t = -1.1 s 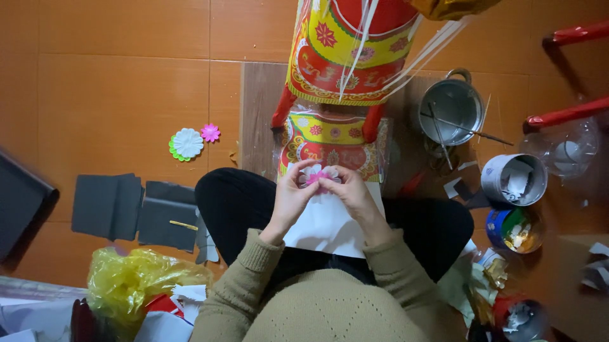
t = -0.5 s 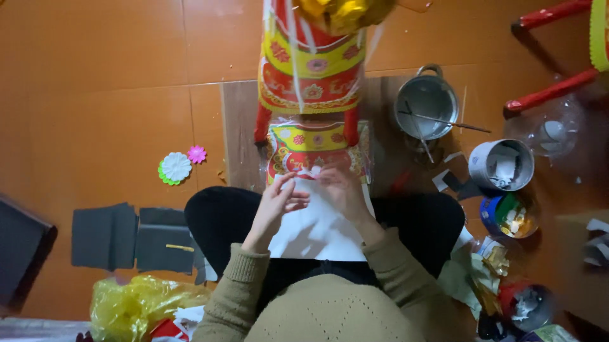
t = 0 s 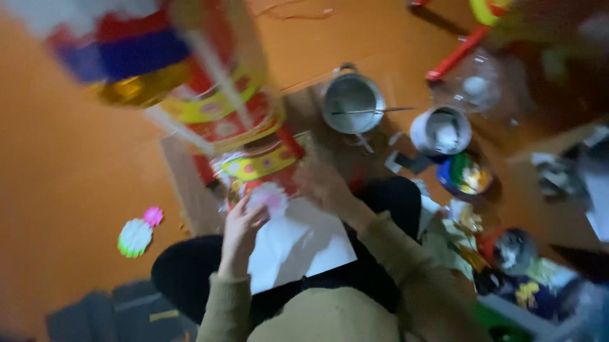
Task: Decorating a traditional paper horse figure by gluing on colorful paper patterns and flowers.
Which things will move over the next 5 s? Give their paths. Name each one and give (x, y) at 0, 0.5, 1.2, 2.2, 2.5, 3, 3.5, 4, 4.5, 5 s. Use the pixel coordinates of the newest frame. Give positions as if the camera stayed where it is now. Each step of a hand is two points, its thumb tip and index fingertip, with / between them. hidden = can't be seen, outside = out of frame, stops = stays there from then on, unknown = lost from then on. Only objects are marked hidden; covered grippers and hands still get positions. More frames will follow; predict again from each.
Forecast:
white and pink paper flower: (268, 200) (250, 201) (247, 199) (267, 164) (265, 168) (263, 167) (277, 172) (275, 178) (233, 232) (148, 177)
thin wooden glue stick: (359, 135) (355, 119) (348, 138) (317, 184) (297, 188) (300, 189) (342, 134) (278, 213) stops
left hand: (266, 204)/(259, 192) (244, 203)/(239, 213) (247, 201)/(243, 201) (270, 185)/(267, 162) (250, 172)/(260, 167) (248, 171)/(255, 182) (264, 168)/(269, 173) (252, 177)/(259, 177) (190, 237)/(227, 199) (168, 177)/(140, 171)
right hand: (302, 176)/(307, 187) (355, 138)/(355, 127) (345, 157)/(340, 147) (349, 201)/(338, 194) (336, 205)/(325, 197) (339, 207)/(330, 195) (365, 151)/(361, 146) (297, 212)/(273, 208) (245, 233)/(226, 229) (149, 215)/(159, 185)

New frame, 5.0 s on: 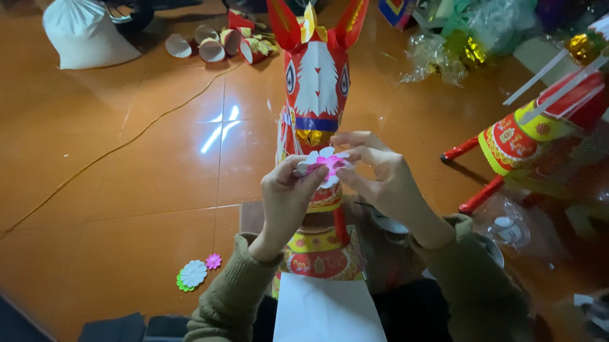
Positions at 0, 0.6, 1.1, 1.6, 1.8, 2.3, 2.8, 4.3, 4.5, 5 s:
white and pink paper flower: (325, 166) (306, 49) (313, 44) (317, 49) stops
left hand: (329, 170)/(319, 166) (294, 58)/(265, 34) (320, 46)/(265, 22) (317, 48)/(282, 22) (314, 49)/(284, 26) (307, 52)/(284, 30) (299, 94)/(293, 64) (280, 119)/(289, 94) (282, 124)/(290, 101) (281, 128)/(289, 104)
right hand: (332, 171)/(334, 166) (317, 37)/(323, 53) (325, 44)/(331, 52) (320, 48)/(369, 6) (321, 45)/(365, 18) (327, 52)/(354, 24) (353, 85)/(340, 60) (354, 119)/(349, 93) (355, 118)/(348, 91) (354, 117)/(343, 88)

